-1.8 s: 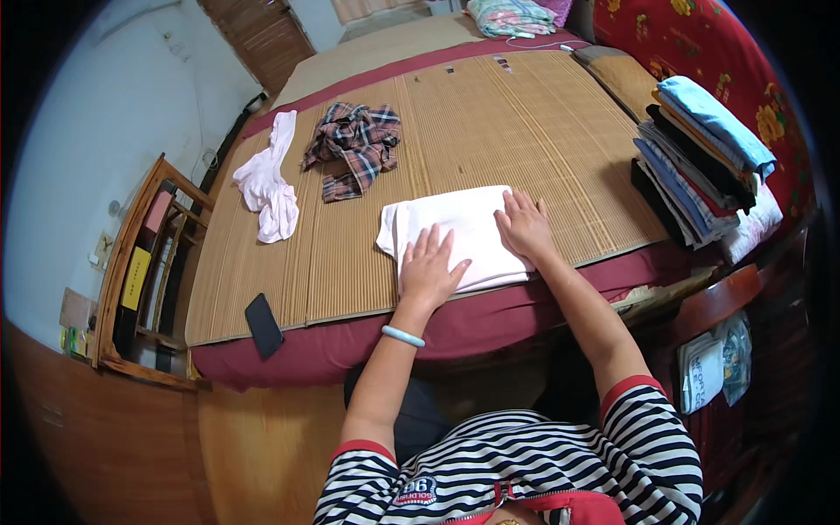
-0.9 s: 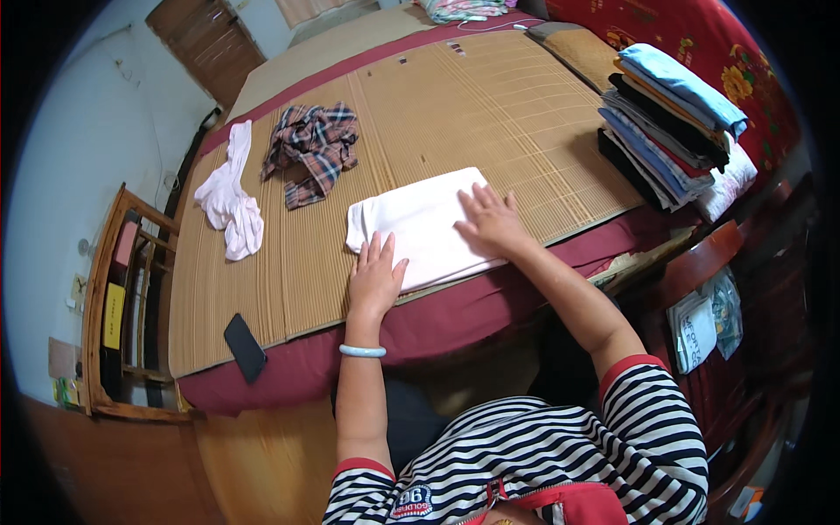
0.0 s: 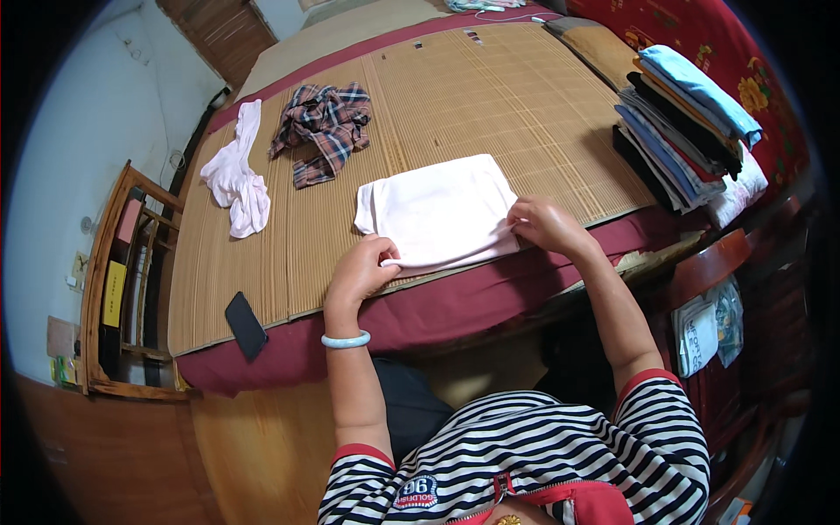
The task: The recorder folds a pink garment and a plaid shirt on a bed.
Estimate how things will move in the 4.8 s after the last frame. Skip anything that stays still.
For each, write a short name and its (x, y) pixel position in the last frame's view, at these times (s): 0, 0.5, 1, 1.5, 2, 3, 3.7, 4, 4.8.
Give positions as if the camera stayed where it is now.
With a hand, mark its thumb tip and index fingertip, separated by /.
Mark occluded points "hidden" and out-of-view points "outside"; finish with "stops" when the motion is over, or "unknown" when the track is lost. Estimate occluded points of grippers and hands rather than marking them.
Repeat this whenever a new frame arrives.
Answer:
folded pale pink garment: (440, 213) (442, 221) (443, 212) (453, 206) (448, 208) (663, 11) (682, 72) (715, 99) (698, 85)
left hand: (396, 269)/(392, 258) (387, 275)/(387, 263) (410, 287)/(400, 266) (401, 264)/(397, 256) (371, 247)/(369, 237) (400, 240)/(396, 240) (402, 249)/(396, 241) stops
right hand: (518, 229)/(512, 222) (521, 248)/(518, 242) (449, 284)/(444, 260) (435, 274)/(436, 252) (424, 244)/(424, 234) outside (696, 82)/(694, 78) (666, 72)/(675, 70) (644, 63)/(647, 65)

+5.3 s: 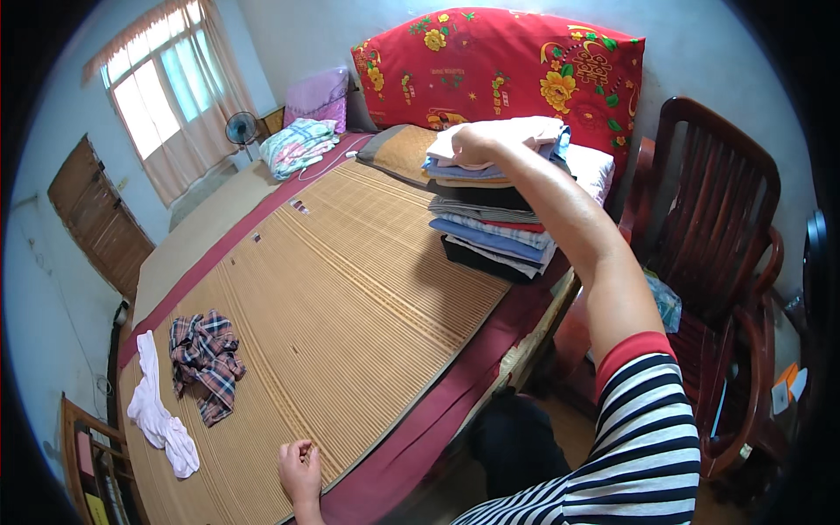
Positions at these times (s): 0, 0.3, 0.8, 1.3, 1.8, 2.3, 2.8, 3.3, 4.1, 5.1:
folded pale pink garment: (505, 133) (483, 143) (499, 138) (490, 138) (507, 137) stops
right hand: (450, 166)/(463, 155) (475, 133)/(487, 128) (516, 178)/(525, 138) (504, 149)/(516, 130) (425, 228)/(430, 210) (361, 367)/(359, 347) (376, 368)/(370, 349) (374, 368)/(370, 351) unknown

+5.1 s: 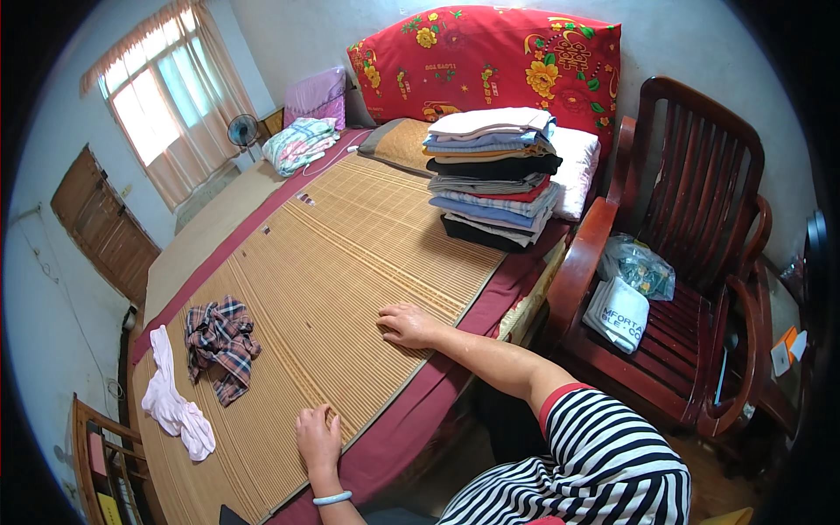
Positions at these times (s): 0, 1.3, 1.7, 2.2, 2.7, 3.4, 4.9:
plaid shirt: (222, 343) (222, 343) (222, 343) (224, 337) (296, 370) (327, 378) (348, 382)
left hand: (337, 420)/(325, 409) (350, 403)/(339, 393) (351, 418)/(337, 409) (326, 416)/(321, 412) (288, 417)/(251, 407) (317, 431)/(302, 431) (280, 422)/(278, 409)
right hand: (384, 339)/(379, 322) (403, 249)/(404, 247) (273, 373)/(263, 361) (241, 363)/(251, 363) (370, 330)/(366, 356) (364, 313)/(363, 310) (354, 360)/(332, 357)

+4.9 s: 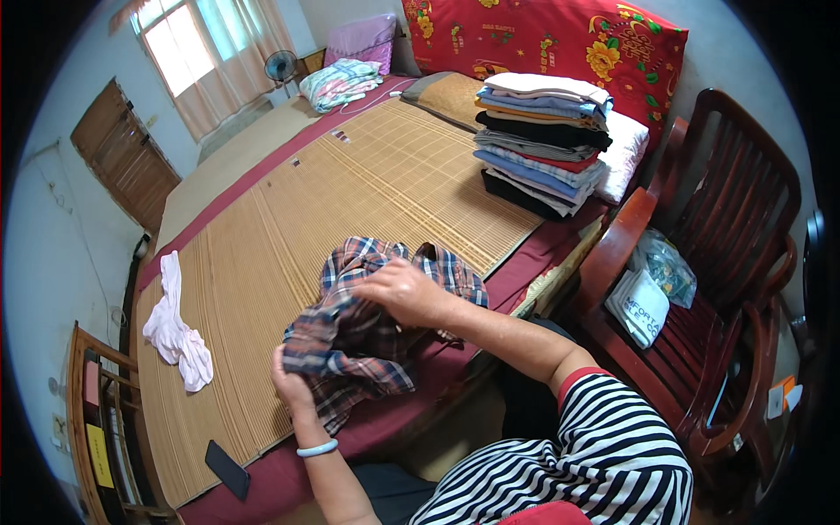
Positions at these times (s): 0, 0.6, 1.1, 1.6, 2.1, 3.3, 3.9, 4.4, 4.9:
plaid shirt: (367, 322) (362, 324) (403, 284) (399, 307) (401, 311) (364, 342) (376, 316) (378, 315) (363, 309)
left hand: (288, 355)/(288, 342) (213, 386)/(231, 371) (190, 430)/(194, 406) (267, 351)/(264, 340) (314, 348)/(311, 338) (234, 371)/(233, 360) (236, 369)/(224, 371) (432, 384)/(417, 343) (287, 353)/(306, 347)
right hand: (378, 299)/(356, 292) (409, 269)/(400, 264) (453, 197)/(448, 192) (420, 228)/(415, 220) (396, 300)/(380, 266) (381, 299)/(386, 302) (471, 199)/(467, 202) (445, 204)/(448, 198) (435, 217)/(438, 207)

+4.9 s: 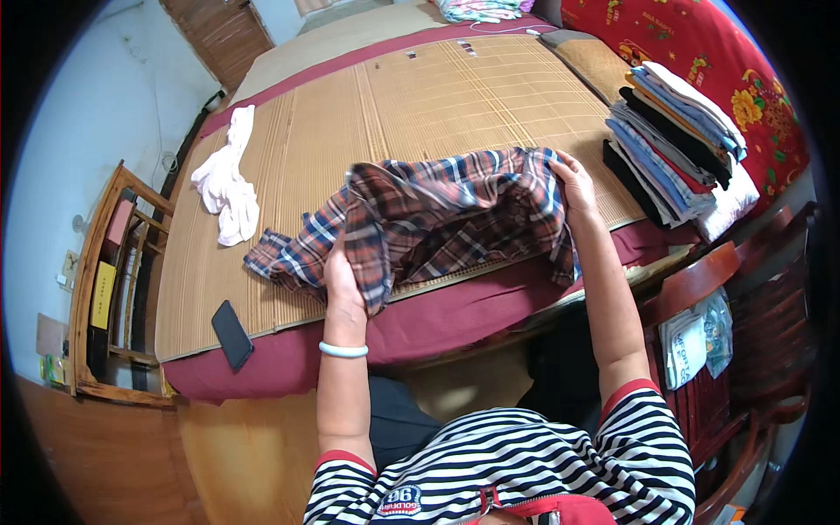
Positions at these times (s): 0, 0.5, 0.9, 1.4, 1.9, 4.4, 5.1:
plaid shirt: (440, 217) (415, 225) (422, 220) (430, 226) (408, 231) (464, 250) (478, 246)
left hand: (343, 233)/(366, 234) (326, 236)/(342, 231) (299, 233)/(321, 226) (287, 234)/(316, 226) (382, 237)/(358, 203) (385, 270)/(401, 264) (471, 324)/(435, 253)
right hand: (548, 158)/(551, 151) (466, 229)/(481, 169) (519, 177)/(509, 175) (532, 158)/(524, 159) (477, 201)/(498, 148) (581, 182)/(554, 163) (521, 159)/(517, 161)

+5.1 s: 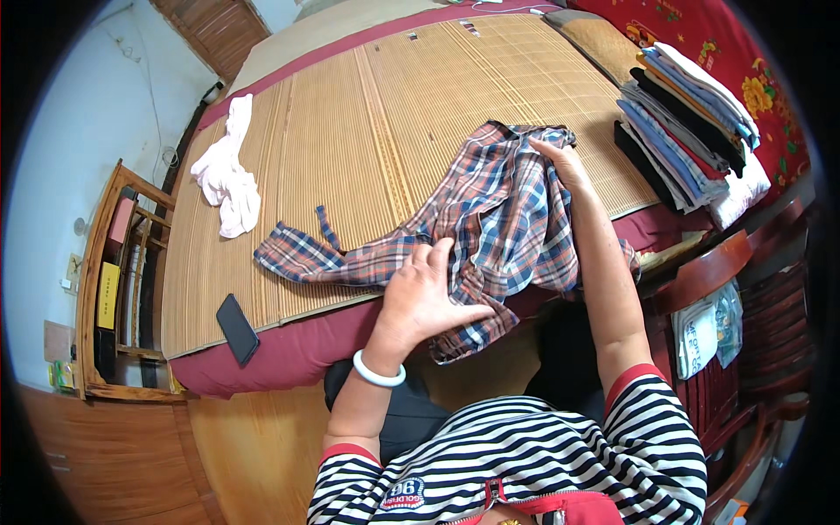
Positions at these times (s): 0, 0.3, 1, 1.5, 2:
left hand: (483, 312)/(445, 238) (460, 287)/(449, 253) (502, 320)/(474, 278) (476, 304)/(484, 287) (394, 232)/(407, 224)
right hand: (531, 139)/(527, 141) (532, 150)/(533, 150) (560, 157)/(571, 152) (568, 151)/(586, 144) (486, 199)/(479, 169)

